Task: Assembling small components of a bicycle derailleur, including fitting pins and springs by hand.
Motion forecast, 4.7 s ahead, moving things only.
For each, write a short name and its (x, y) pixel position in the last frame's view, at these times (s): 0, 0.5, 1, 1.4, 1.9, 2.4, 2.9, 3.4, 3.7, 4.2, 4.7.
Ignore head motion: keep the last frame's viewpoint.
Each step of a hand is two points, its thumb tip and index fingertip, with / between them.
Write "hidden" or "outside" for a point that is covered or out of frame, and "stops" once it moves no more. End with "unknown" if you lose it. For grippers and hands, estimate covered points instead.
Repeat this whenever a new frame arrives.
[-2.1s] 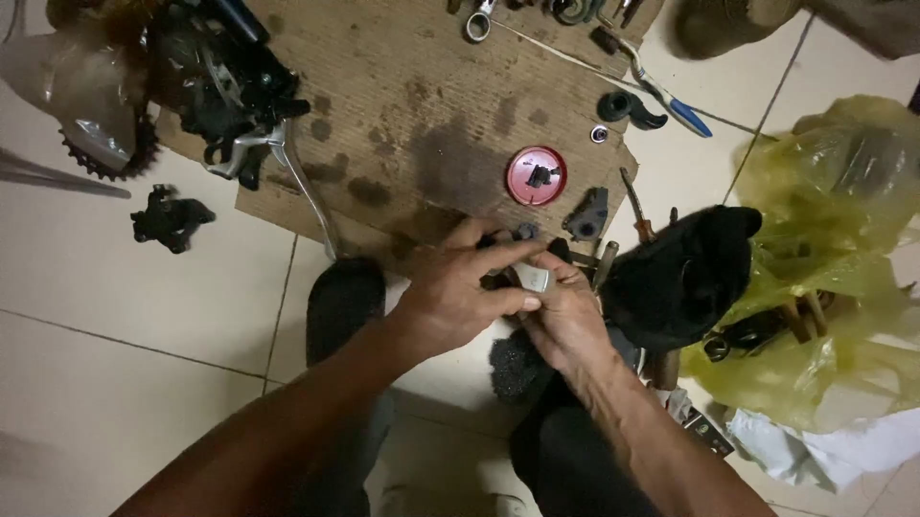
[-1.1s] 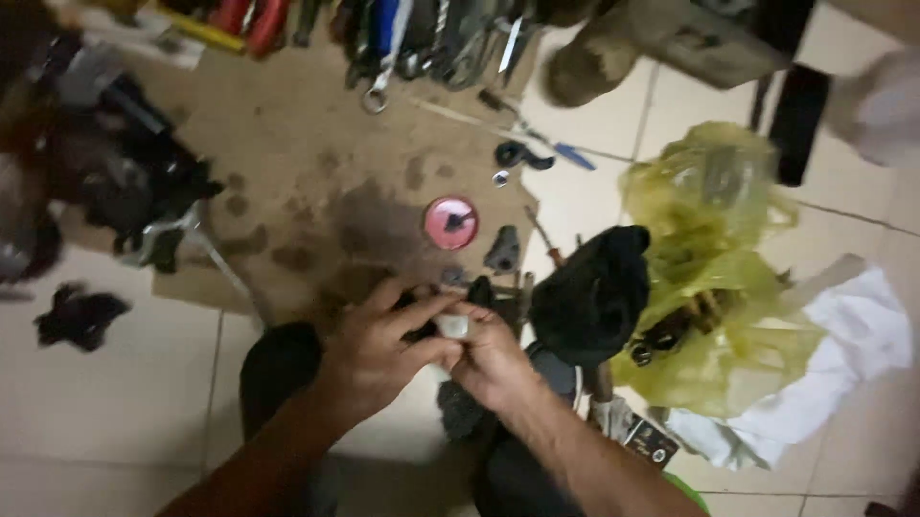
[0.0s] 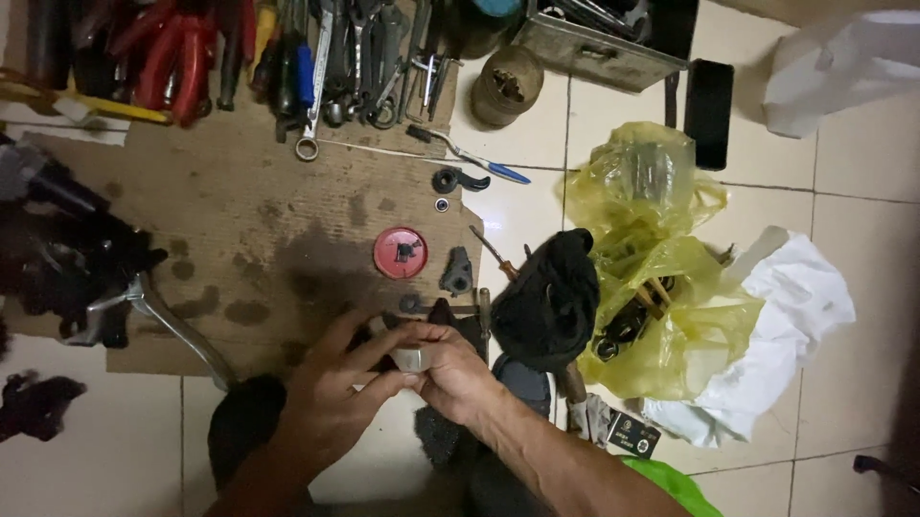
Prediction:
black shifter body with silver lever: (402, 356) (417, 361) (427, 349) (418, 334) (415, 337) (409, 333) (372, 334) (372, 340) (377, 341) stops
copper-coloured washer: hidden hidden hidden hidden hidden hidden (428, 357) (438, 343) (437, 338) (429, 344) (432, 336)
left hand: (411, 375)/(412, 324) (426, 385)/(429, 335) (442, 377)/(437, 334) (410, 340)/(412, 316) (425, 346)/(425, 312) (410, 342)/(405, 297) (377, 329)/(380, 307) (394, 341)/(396, 333) (404, 349)/(406, 350) (416, 355)/(410, 345) (424, 349)/(411, 333)
right hand: (395, 363)/(388, 343) (408, 361)/(397, 351) (426, 349)/(417, 342) (431, 336)/(449, 364) (428, 335)/(429, 350) (433, 340)/(446, 357) (434, 347)/(452, 372) (442, 338)/(462, 357) (443, 331)/(452, 344) (436, 344)/(436, 347) (441, 339)/(436, 337)

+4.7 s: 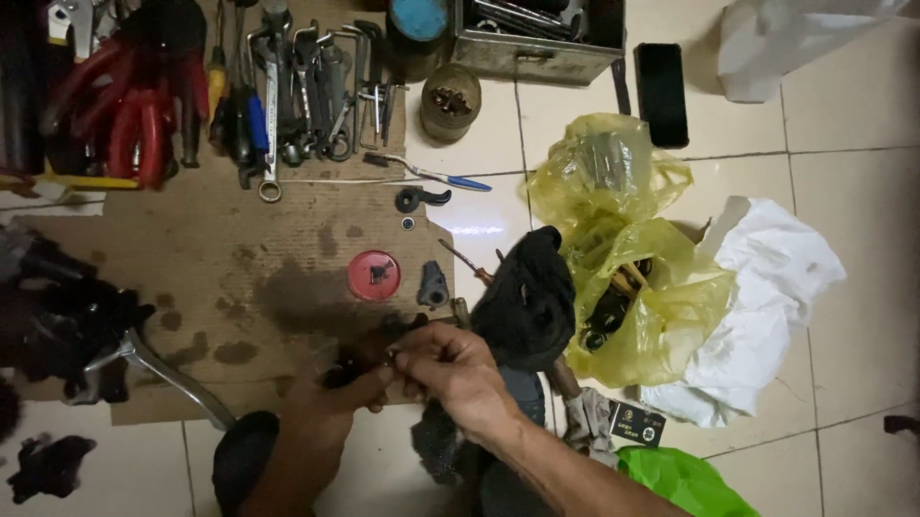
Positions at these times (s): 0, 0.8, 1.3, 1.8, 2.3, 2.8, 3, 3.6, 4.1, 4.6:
black shifter body with silver lever: (342, 372) (308, 409) hidden hidden hidden hidden hidden hidden hidden hidden
copper-coloured washer: (392, 353) (377, 384) hidden hidden hidden hidden hidden hidden hidden hidden
left hand: (387, 367)/(374, 353) (371, 405)/(365, 384) outside unknown
right hand: (402, 356)/(397, 354) (393, 399)/(383, 397) unknown

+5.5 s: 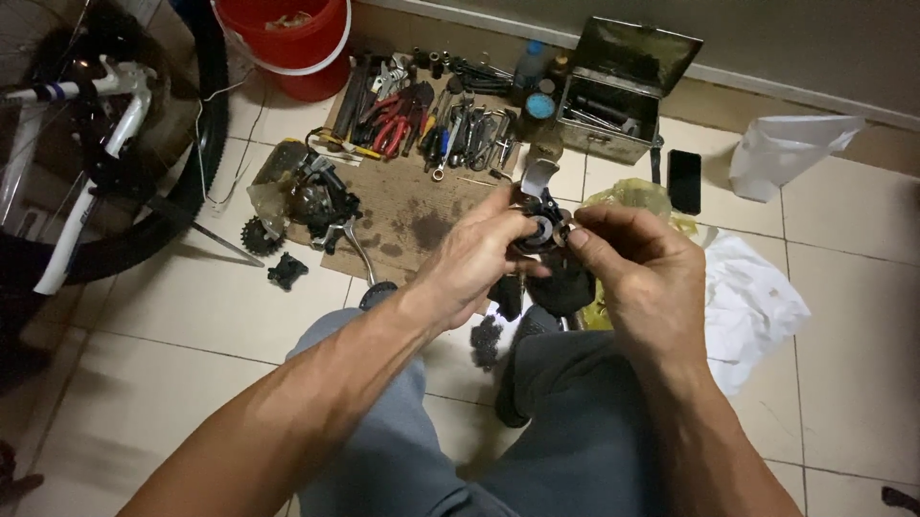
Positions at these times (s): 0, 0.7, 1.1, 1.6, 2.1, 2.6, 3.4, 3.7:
copper-coloured washer: (565, 230) (568, 233) (558, 235) (538, 230) (538, 229) (533, 226) (538, 236) (531, 239)
left hand: (534, 223)/(543, 208) (544, 248)/(566, 229) (538, 252)/(556, 231) (539, 259)/(556, 221) (542, 251)/(553, 211) (538, 247)/(545, 208) (547, 234)/(557, 208) (535, 239)/(542, 196)
right hand: (570, 233)/(583, 208) (568, 236)/(582, 212) (567, 231)/(574, 217) (550, 230)/(554, 218) (572, 223)/(563, 210) (553, 238)/(552, 217) (563, 242)/(559, 218) (550, 251)/(557, 211)

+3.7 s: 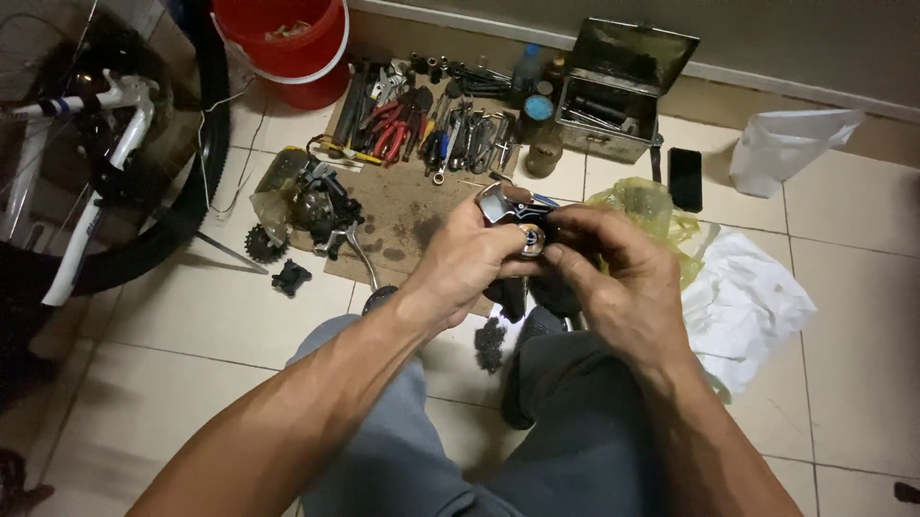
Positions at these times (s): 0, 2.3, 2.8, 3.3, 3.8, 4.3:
black shifter body with silver lever: (522, 223) hidden hidden (405, 188) (434, 184) (434, 191)
copper-coloured washer: (530, 240) hidden hidden (418, 197) (441, 188) (442, 195)
right hand: (549, 251)/(555, 211) (526, 256)/(536, 252) (513, 245)/(518, 242) (519, 240)/(522, 235) (522, 241)/(525, 236) (512, 212)/(515, 204)

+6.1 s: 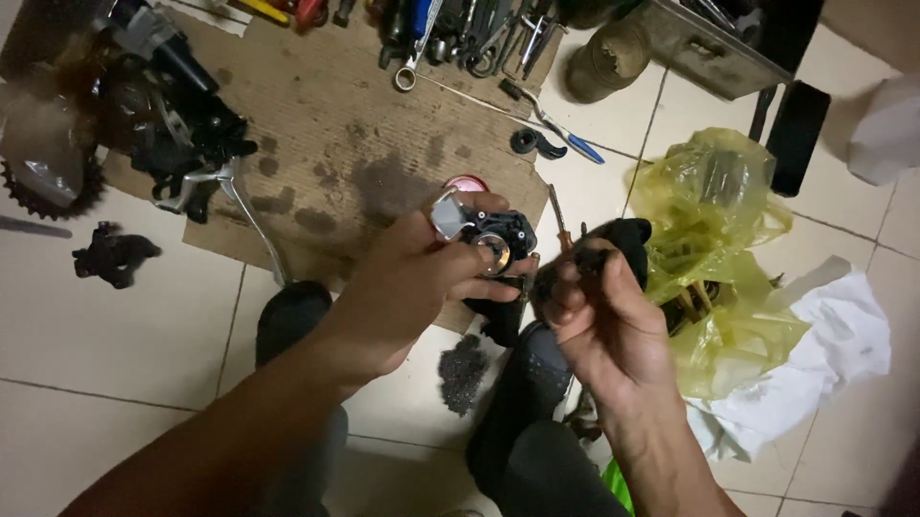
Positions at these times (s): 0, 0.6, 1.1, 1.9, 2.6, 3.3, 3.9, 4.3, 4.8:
black shifter body with silver lever: (484, 237) (479, 242) (481, 243) (477, 249) (378, 248) (387, 258) (384, 262) stops
copper-coloured washer: (490, 253) (484, 257) (486, 259) (484, 263) (386, 257) (392, 268) (388, 272) stops
small round silver nut: (586, 260) (574, 256) (565, 263) (554, 278) (500, 256) hidden hidden hidden (484, 236)
left hand: (491, 247)/(509, 213) (487, 249)/(507, 215) (485, 254)/(505, 221) (481, 259)/(504, 219) (386, 261)/(394, 240) (390, 268)/(392, 254) (387, 274)/(383, 259) stops
right hand: (605, 264)/(592, 250) (589, 256)/(582, 267) (575, 268)/(578, 266) (558, 303)/(574, 267) (501, 262)/(509, 251) (479, 221)/(491, 212) (471, 213)/(485, 207) (474, 208)/(486, 207) (504, 199)/(508, 196)

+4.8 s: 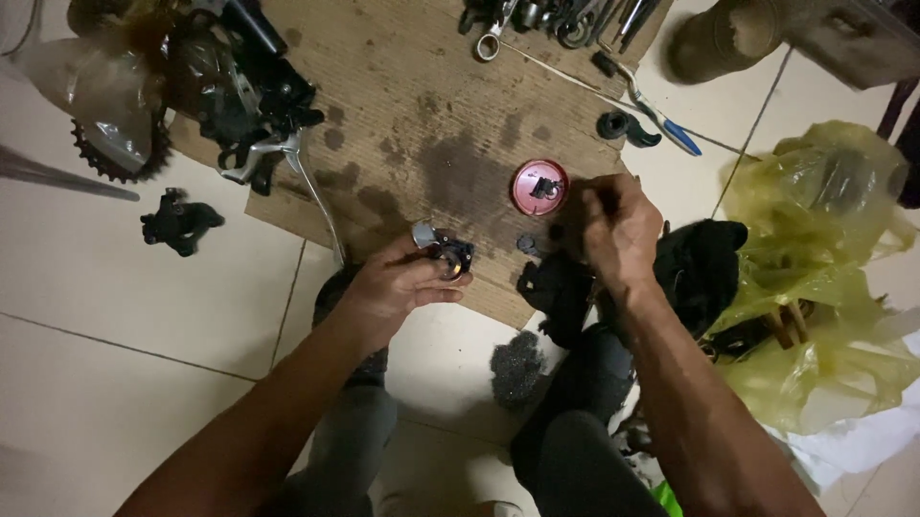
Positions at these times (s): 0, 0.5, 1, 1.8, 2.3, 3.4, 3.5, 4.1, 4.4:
black shifter body with silver lever: (446, 253) (445, 252) (446, 252) (458, 241) (468, 244) (526, 269) (530, 271) (525, 310) (519, 310)
copper-coloured washer: (448, 264) (449, 264) (451, 263) (460, 249) (469, 251) hidden hidden hidden hidden
thin wire ring spring: hidden hidden hidden hidden (544, 249) (562, 288) (563, 290) (565, 315) (565, 317)
left hand: (449, 264)/(448, 246) (448, 262)/(450, 250) (446, 265)/(447, 248) (456, 261)/(459, 238) (467, 264)/(475, 237) (553, 281)/(544, 264) (559, 284)/(548, 270) (568, 314)/(558, 311) (559, 309)/(554, 310)
right hand: (585, 191)/(588, 187) (554, 194)/(557, 189) (559, 214)/(566, 196) (553, 209)/(566, 200) (544, 250)/(550, 233) (564, 285)/(572, 278) (563, 289)/(571, 282) (566, 316)/(570, 306) (570, 324)/(570, 306)

